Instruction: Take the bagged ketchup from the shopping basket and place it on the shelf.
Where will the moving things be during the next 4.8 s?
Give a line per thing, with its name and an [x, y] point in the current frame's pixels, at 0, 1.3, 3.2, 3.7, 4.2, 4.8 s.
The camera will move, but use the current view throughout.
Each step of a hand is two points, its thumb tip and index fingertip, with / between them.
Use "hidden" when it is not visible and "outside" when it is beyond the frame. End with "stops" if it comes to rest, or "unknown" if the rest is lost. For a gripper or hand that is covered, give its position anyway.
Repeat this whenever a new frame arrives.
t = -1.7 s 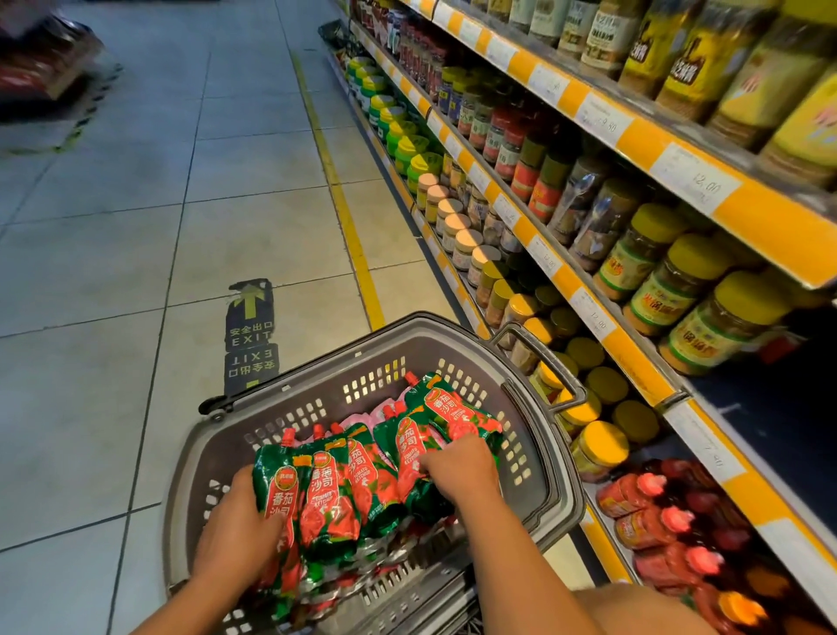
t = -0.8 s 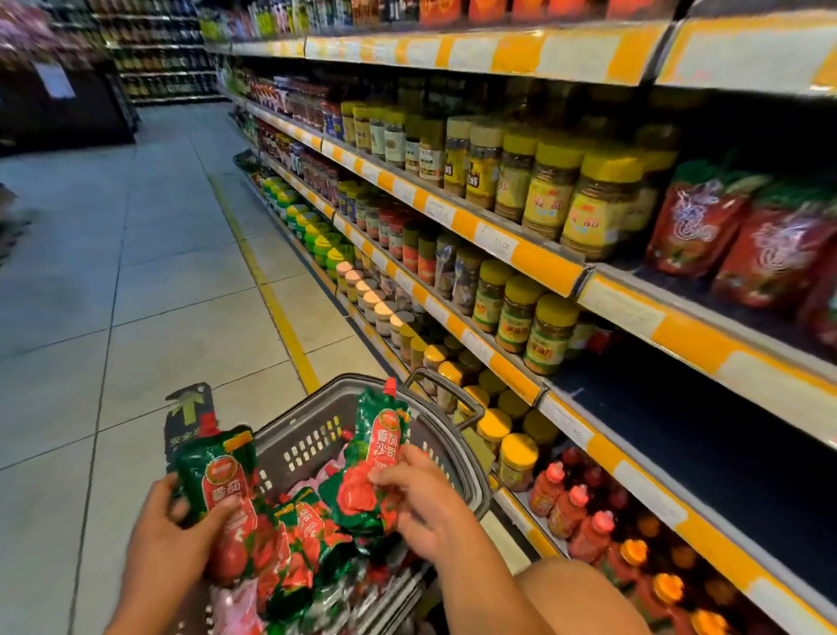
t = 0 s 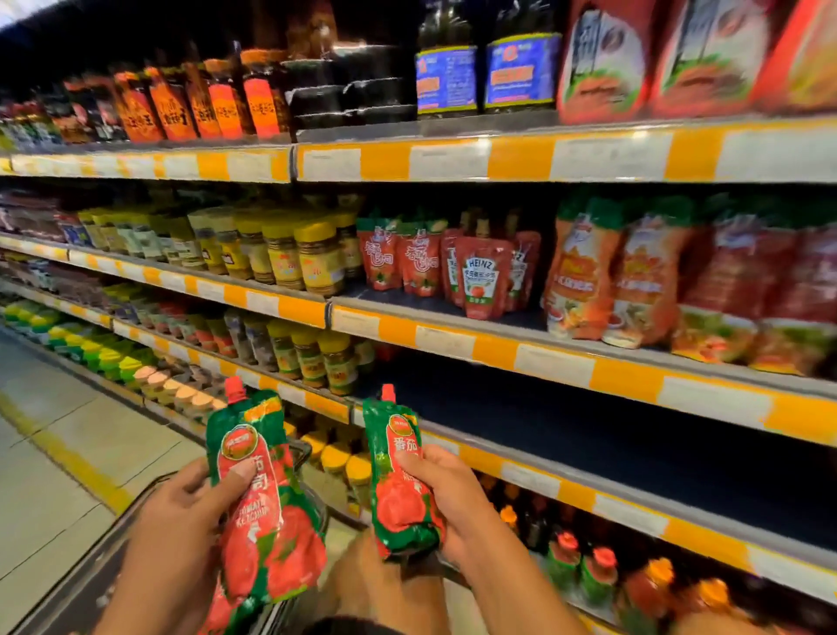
green and red ketchup pouch: [259, 495] [770, 497] [823, 442] [827, 438] [828, 456] [828, 456]
green and red ketchup pouch: [399, 478] outside hidden hidden outside outside
left hand: [260, 470]/[263, 454] [733, 460]/[725, 455] [807, 461]/[794, 434] [812, 456]/[796, 429] [802, 469]/[773, 437] [620, 482]/[631, 470]
right hand: [388, 465]/[389, 461] outside unknown

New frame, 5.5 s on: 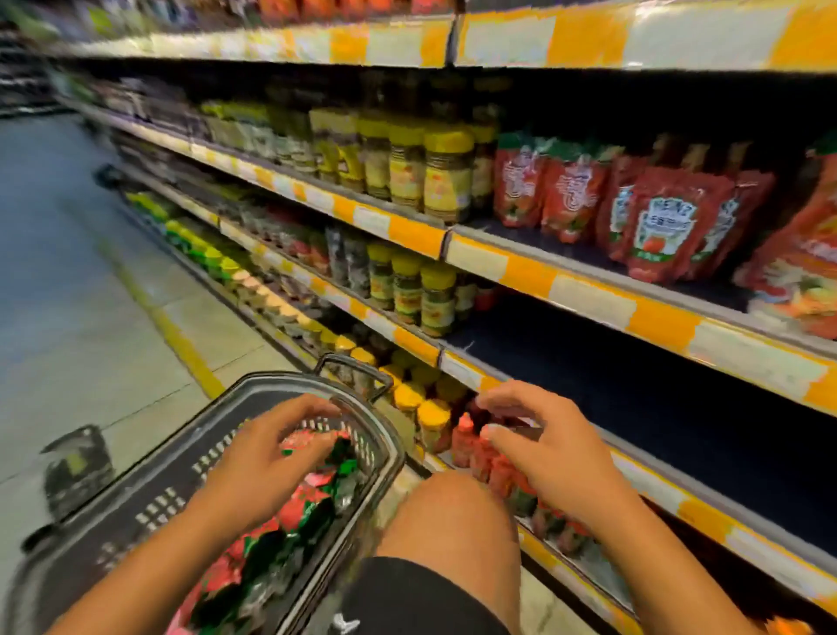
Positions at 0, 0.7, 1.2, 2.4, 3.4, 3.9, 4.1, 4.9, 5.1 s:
green and red ketchup pouch: hidden [179, 572] [194, 570] [185, 581] [188, 517] [293, 436] [373, 422] [774, 591] outside
green and red ketchup pouch: hidden [230, 503] [270, 496] [273, 499] [273, 443] [403, 375] [523, 401] outside outside
left hand: [334, 435]/[340, 409] [130, 585]/[140, 551] [216, 571]/[180, 559] [207, 584]/[197, 588] [199, 525]/[204, 518] [309, 451]/[290, 419] [390, 443]/[371, 407] [771, 575]/[739, 564] outside/[815, 594]
right hand: [485, 429]/[475, 405] [199, 467]/[206, 448] [289, 503]/[305, 480] [293, 499]/[329, 462] [286, 450]/[293, 444] [398, 438]/[399, 394] [514, 450]/[515, 402] outside outside

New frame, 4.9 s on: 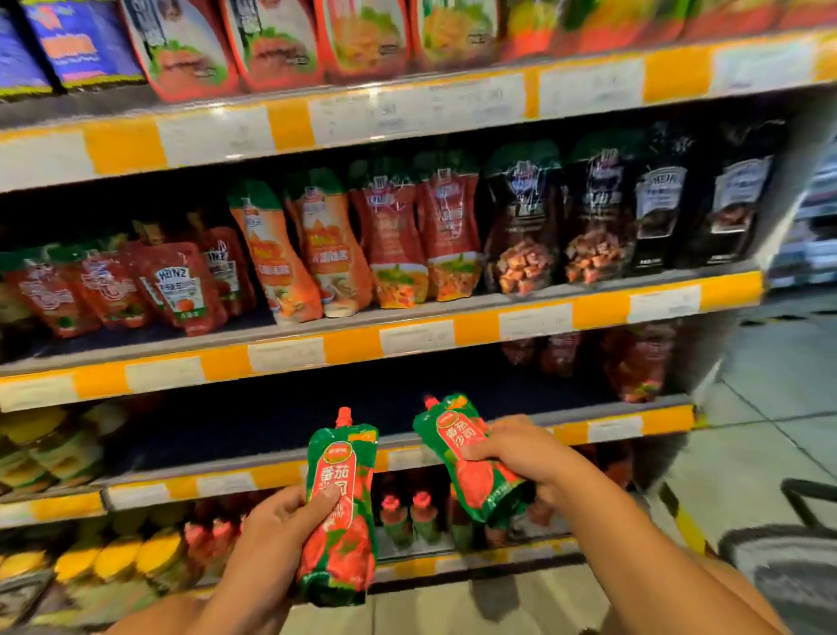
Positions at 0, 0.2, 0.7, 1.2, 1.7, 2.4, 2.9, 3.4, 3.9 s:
green and red ketchup pouch: [339, 511] [396, 477] [473, 403] [509, 371] [516, 366] [522, 356] [523, 350] [525, 350] [528, 354]
green and red ketchup pouch: [471, 456] [510, 423] [553, 385] [560, 374] [558, 364] [564, 361] [563, 354] [567, 353] [573, 352]
left hand: [342, 498]/[346, 499] [395, 467]/[395, 478] [463, 397]/[458, 398] [512, 362]/[471, 353] [513, 381]/[507, 365] [524, 374]/[508, 365] [523, 364]/[510, 350] [525, 366]/[513, 346] [494, 393]/[490, 374]
right hand: [457, 461]/[470, 460] [492, 411]/[512, 415] [541, 383]/[565, 383] [560, 375]/[583, 360] [566, 378]/[574, 355] [576, 383]/[590, 358] [568, 373]/[590, 351] [564, 364]/[584, 352] [547, 387]/[555, 385]

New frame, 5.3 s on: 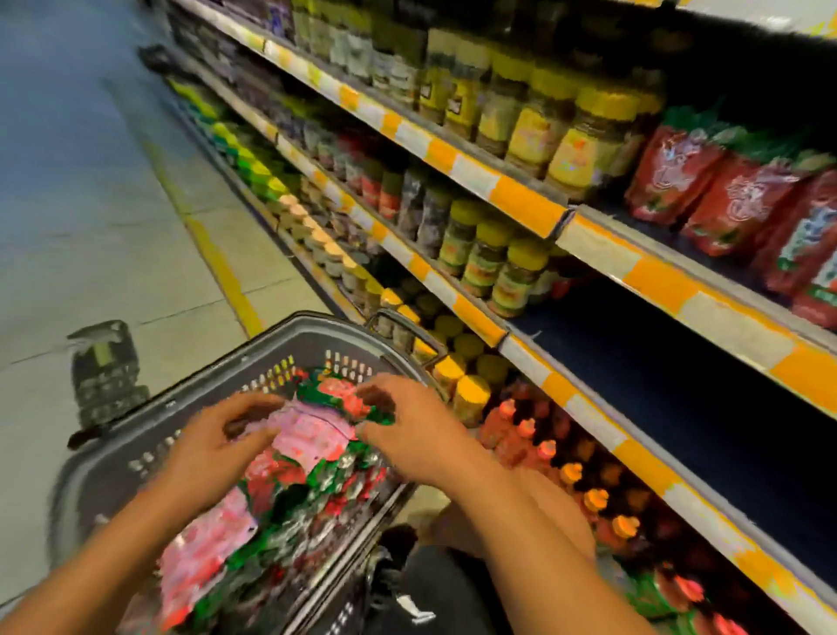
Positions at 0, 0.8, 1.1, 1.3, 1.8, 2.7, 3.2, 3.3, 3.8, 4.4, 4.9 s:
green and red ketchup pouch: [271, 477] [260, 469] [261, 467] [259, 469] [259, 471] [257, 466] [299, 441] [311, 433] [455, 397] outside outside
green and red ketchup pouch: [337, 394] [327, 390] [330, 391] [330, 401] [324, 424] [326, 430] [370, 386] [393, 371] [588, 416] outside outside
left hand: [283, 429]/[286, 407] [261, 482]/[248, 476] [282, 464]/[249, 456] [280, 467]/[245, 455] [275, 474]/[230, 458] [270, 474]/[251, 461] [295, 448]/[296, 443] [307, 438]/[308, 430] [448, 415]/[440, 386] outside/[811, 525] outside
right hand: [361, 425]/[355, 391] [343, 424]/[347, 393] [340, 417]/[353, 395] [340, 417]/[352, 402] [342, 445]/[361, 406] [334, 439]/[345, 435] [376, 403]/[380, 402] [397, 387]/[402, 382] [563, 452]/[571, 405] outside outside

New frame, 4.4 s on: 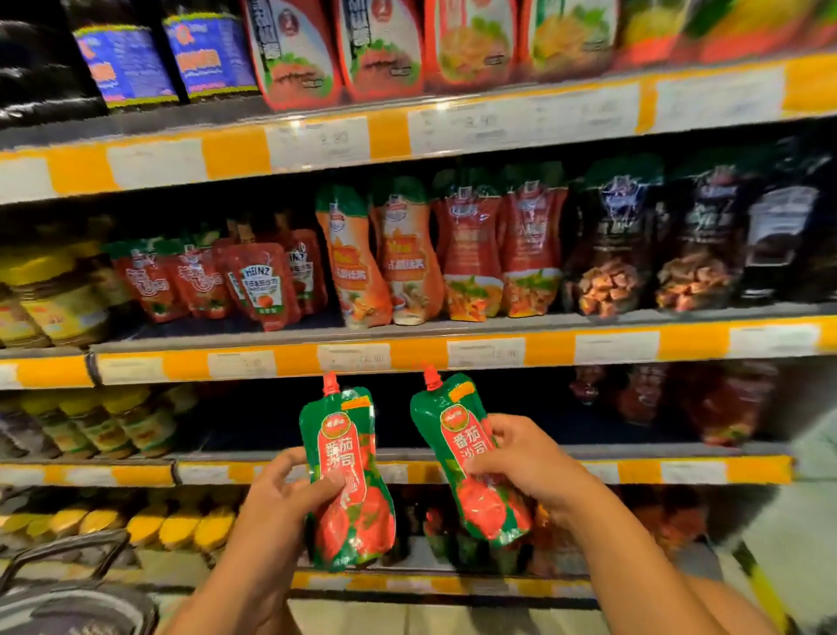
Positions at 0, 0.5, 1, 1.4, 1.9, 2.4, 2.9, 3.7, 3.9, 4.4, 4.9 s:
green and red ketchup pouch: [347, 478] [511, 473] [581, 418] [596, 397] [601, 391] [606, 393] [596, 392] [609, 392] stops
green and red ketchup pouch: [472, 458] [606, 444] [658, 416] [663, 400] [662, 399] [663, 399] [660, 399] [663, 397] [661, 397] [663, 399] [669, 401]
left hand: [360, 482]/[334, 459] [501, 474]/[491, 455] [589, 406]/[552, 400] [602, 393]/[558, 377] [597, 388]/[567, 364] [596, 414]/[590, 390] [582, 410]/[586, 397] [596, 409]/[595, 397] [596, 410]/[594, 397] [583, 416]/[568, 388] [514, 440]/[518, 426]
right hand: [462, 473]/[465, 454] [595, 446]/[604, 439] [644, 412]/[672, 416] [659, 399]/[668, 389] [655, 398]/[666, 379] [662, 398]/[671, 375] [656, 401]/[666, 377] [676, 403]/[680, 375] [680, 405]/[688, 376] [677, 404]/[696, 384] [611, 461]/[612, 464]

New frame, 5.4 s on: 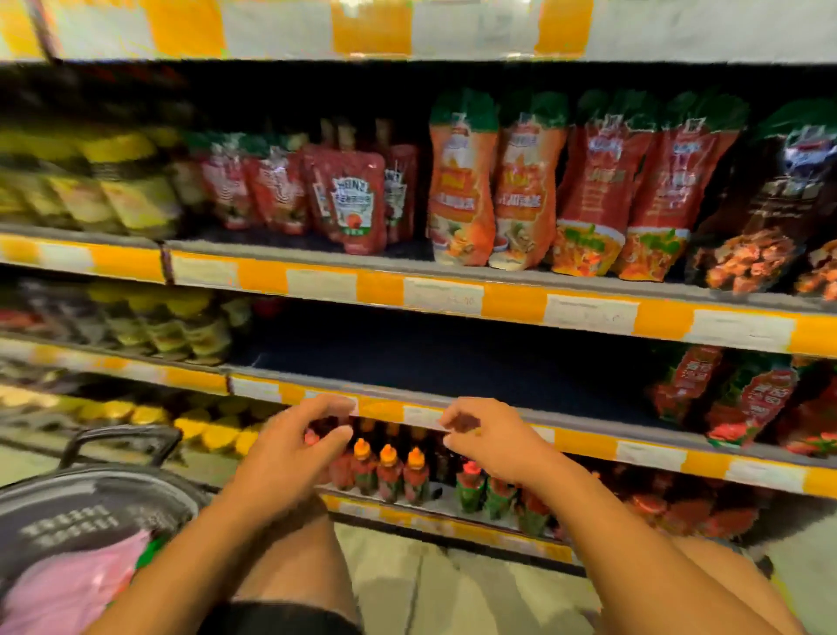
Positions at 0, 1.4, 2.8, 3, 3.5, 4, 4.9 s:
left hand: [351, 429]/[356, 410] outside outside outside outside outside outside
right hand: [446, 437]/[444, 429] outside outside outside outside outside outside

